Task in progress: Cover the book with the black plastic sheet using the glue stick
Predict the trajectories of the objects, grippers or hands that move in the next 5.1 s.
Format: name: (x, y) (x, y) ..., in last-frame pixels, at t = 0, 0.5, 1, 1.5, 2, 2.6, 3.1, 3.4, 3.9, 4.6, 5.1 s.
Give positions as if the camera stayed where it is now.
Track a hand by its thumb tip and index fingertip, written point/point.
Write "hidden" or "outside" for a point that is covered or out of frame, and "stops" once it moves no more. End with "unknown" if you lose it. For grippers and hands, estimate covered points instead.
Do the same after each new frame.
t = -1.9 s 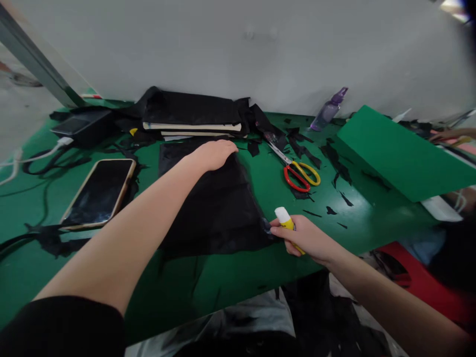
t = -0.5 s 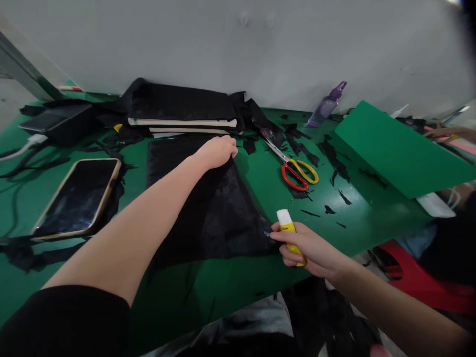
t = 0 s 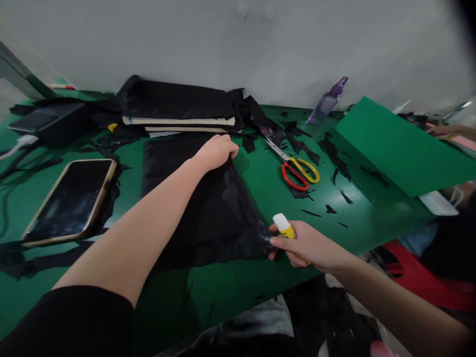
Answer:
yellow and white glue stick: (289, 233) (280, 165) (243, 159) (250, 171) (252, 172) (254, 174) (256, 176) (258, 178) (259, 189) (263, 196) (263, 197)
black plastic sheet: (201, 206) (203, 207) (201, 206) (201, 206) (201, 205) (200, 206) (201, 205) (200, 205) (201, 205) (203, 206) (198, 190)
left hand: (227, 151)/(230, 160) (226, 152)/(230, 161) (224, 152)/(231, 158) (227, 151)/(230, 160) (229, 152)/(229, 160) (230, 152)/(229, 160) (229, 153)/(229, 160) (230, 152)/(230, 160) (231, 153)/(230, 160) (234, 151)/(239, 153) (247, 184)/(253, 190)
right hand: (270, 237)/(270, 234) (260, 167)/(262, 169) (227, 166)/(236, 166) (234, 178)/(240, 176) (237, 180)/(242, 179) (238, 182)/(242, 179) (240, 187)/(246, 182) (243, 191)/(246, 188) (248, 203)/(253, 201) (252, 213)/(257, 209) (252, 213)/(260, 208)

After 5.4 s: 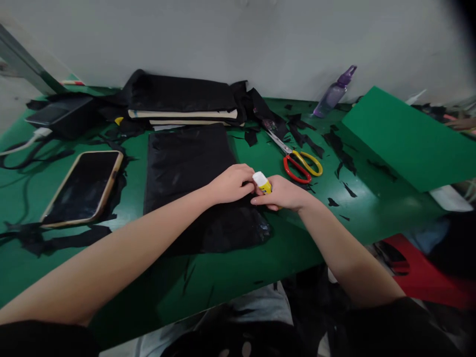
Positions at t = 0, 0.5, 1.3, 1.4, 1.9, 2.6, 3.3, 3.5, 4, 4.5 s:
yellow and white glue stick: (266, 187) (269, 189) (296, 238) (302, 236) (287, 231) (295, 235) (281, 199) (274, 199) (270, 197) (273, 204)
right hand: (253, 202)/(263, 198) (254, 201)/(266, 199) (282, 232)/(283, 229) (286, 228)/(286, 225) (270, 232)/(274, 223) (270, 236)/(282, 231) (263, 208)/(268, 207) (257, 208)/(264, 210) (254, 211)/(259, 207) (256, 217)/(261, 212)

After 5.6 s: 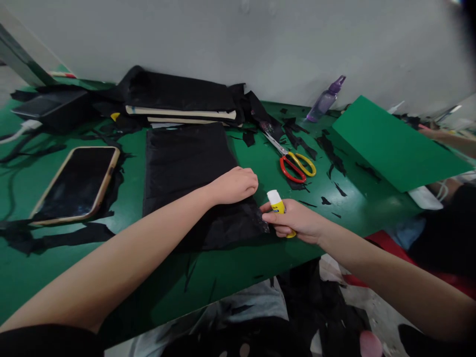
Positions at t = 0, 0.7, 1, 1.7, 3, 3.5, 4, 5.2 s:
yellow and white glue stick: (280, 210) (274, 212) (281, 202) (293, 203) (285, 215) (266, 216) (269, 225) (263, 213)
left hand: (256, 188)/(251, 196) (260, 217)/(251, 198) (259, 217)/(252, 198) (260, 216)/(251, 198) (256, 214)/(250, 198) (256, 211)/(250, 198) (262, 202)/(249, 198) (260, 200)/(249, 198)
right hand: (262, 218)/(264, 213) (262, 226)/(263, 222) (266, 214)/(278, 213) (282, 196)/(286, 209) (279, 217)/(272, 213) (257, 219)/(260, 222) (260, 224)/(264, 230) (257, 209)/(264, 219)

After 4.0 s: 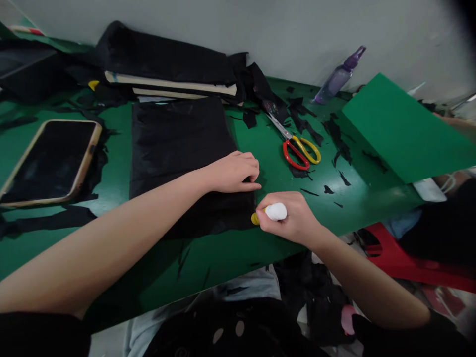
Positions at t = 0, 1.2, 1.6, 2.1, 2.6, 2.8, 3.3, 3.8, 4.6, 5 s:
yellow and white glue stick: (269, 214) (262, 200) (266, 215) (265, 203) (268, 226) (266, 228) (297, 180) (287, 182) (285, 178) (285, 178)
left hand: (261, 189)/(247, 184) (259, 187)/(247, 185) (260, 189)/(246, 184) (260, 188)/(247, 185) (260, 189)/(246, 184) (260, 188)/(246, 184) (260, 189)/(247, 184) (264, 178)/(257, 181) (262, 172)/(255, 181) (263, 172)/(253, 181)
right hand: (258, 213)/(262, 219) (256, 196)/(263, 207) (258, 211)/(263, 221) (260, 197)/(265, 207) (258, 221)/(264, 230) (253, 234)/(260, 228) (286, 185)/(296, 186) (278, 184)/(276, 175) (257, 194)/(260, 188) (254, 197)/(259, 194)

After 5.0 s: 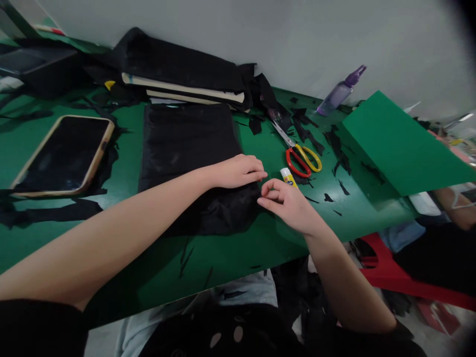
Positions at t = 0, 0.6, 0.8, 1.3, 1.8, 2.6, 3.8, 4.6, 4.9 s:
yellow and white glue stick: (291, 182) (291, 182) (291, 182) (299, 179) (269, 206) (304, 210) (297, 215) (295, 175) (298, 185)
left hand: (269, 177)/(258, 185) (268, 187)/(256, 188) (266, 192)/(253, 190) stops
right hand: (259, 200)/(264, 197) (268, 212)/(272, 204) (284, 201)/(287, 199) (298, 185)/(296, 181) (263, 212)/(263, 207) (293, 217)/(307, 207) (281, 205)/(288, 216) (291, 187)/(298, 172) (283, 193)/(293, 185)

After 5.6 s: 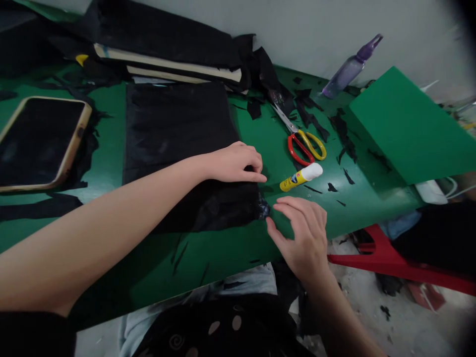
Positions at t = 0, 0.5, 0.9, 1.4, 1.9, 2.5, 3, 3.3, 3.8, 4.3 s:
black plastic sheet: (184, 154) (185, 153) (185, 153) (186, 153) (185, 153) (185, 153) (185, 153) (185, 152) (187, 144) (185, 138)
left hand: (267, 181)/(252, 180) (268, 180)/(253, 180) (267, 180)/(252, 180) (267, 182)/(251, 180) (267, 180)/(253, 180) (268, 181)/(253, 180) (268, 181)/(253, 180) (268, 181)/(253, 180) (268, 169)/(259, 175) (268, 161)/(260, 173)
right hand: (278, 219)/(274, 209) (276, 213)/(272, 211) (277, 218)/(272, 219) (268, 226)/(269, 224) (261, 193)/(262, 196) (258, 196)/(257, 196) (263, 200)/(260, 201) (262, 206)/(260, 199) (259, 199)/(257, 194) (259, 186)/(258, 184)

